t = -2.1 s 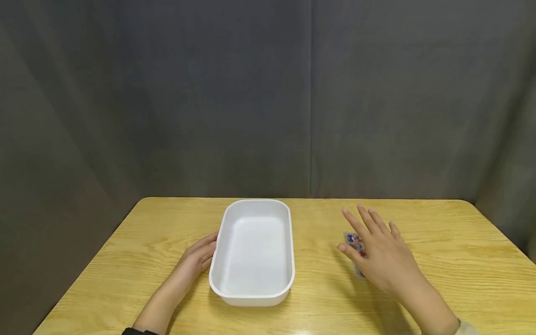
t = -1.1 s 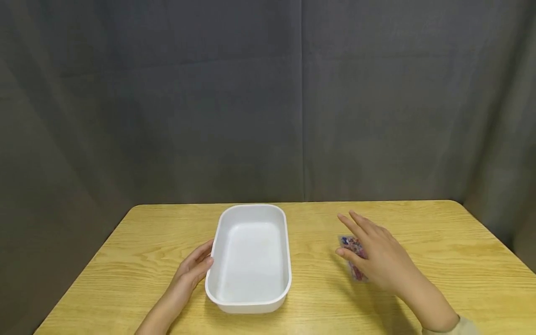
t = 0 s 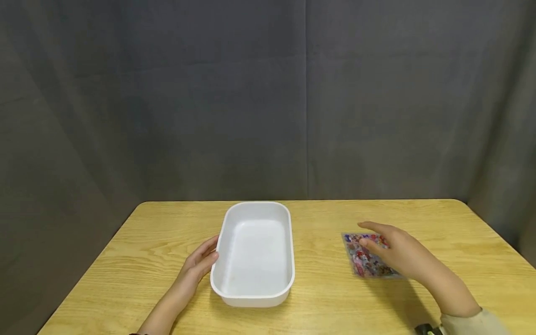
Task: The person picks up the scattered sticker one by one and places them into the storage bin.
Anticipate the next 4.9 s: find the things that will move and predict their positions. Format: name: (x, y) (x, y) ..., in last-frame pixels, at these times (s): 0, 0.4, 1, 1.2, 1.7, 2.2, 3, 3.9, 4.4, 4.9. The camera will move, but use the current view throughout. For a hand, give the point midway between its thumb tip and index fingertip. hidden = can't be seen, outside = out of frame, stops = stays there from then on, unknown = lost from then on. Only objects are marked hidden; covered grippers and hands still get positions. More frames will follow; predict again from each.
right hand: (352, 227) (358, 230) (373, 236) (378, 235) (381, 243) (385, 248) (385, 255) (385, 256) (382, 255) (384, 249)

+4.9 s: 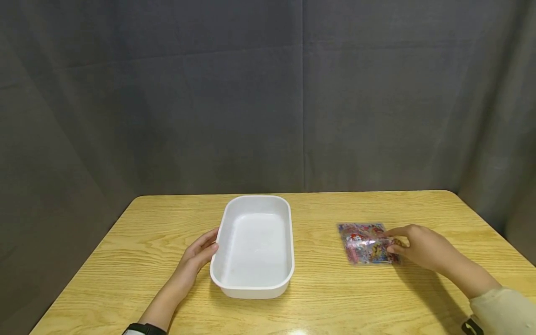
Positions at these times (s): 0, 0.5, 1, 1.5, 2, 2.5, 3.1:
clear sticker sheet with cartoon puppies and bones: (368, 241) (369, 239) (369, 235) (370, 229) (366, 224) (359, 222) (343, 216)
right hand: (379, 239) (379, 235) (381, 232) (382, 226) (377, 223) (370, 221) (354, 214)

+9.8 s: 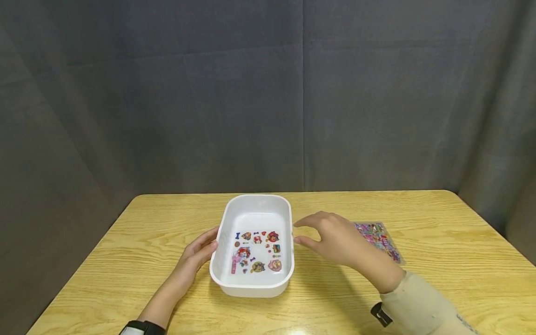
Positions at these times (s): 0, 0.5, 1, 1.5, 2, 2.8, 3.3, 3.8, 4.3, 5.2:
right hand: (295, 229) (308, 230) (317, 232) (324, 232) (332, 232) (343, 233) (351, 237) (358, 239) (368, 237) (374, 240)

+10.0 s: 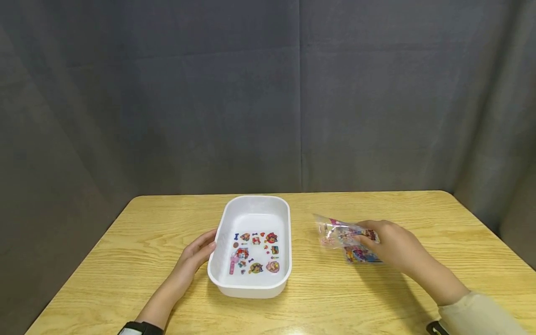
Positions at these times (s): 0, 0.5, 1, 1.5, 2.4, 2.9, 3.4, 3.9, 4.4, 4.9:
clear sticker sheet with pink cartoon figures: (346, 233) (336, 226) (326, 223) (318, 220) (302, 220) (291, 222) (279, 225) (272, 227) (268, 231) (262, 236)
right hand: (350, 228) (342, 223) (334, 220) (328, 217) (312, 216) (304, 217) (294, 219) (286, 221) (283, 224) (278, 229)

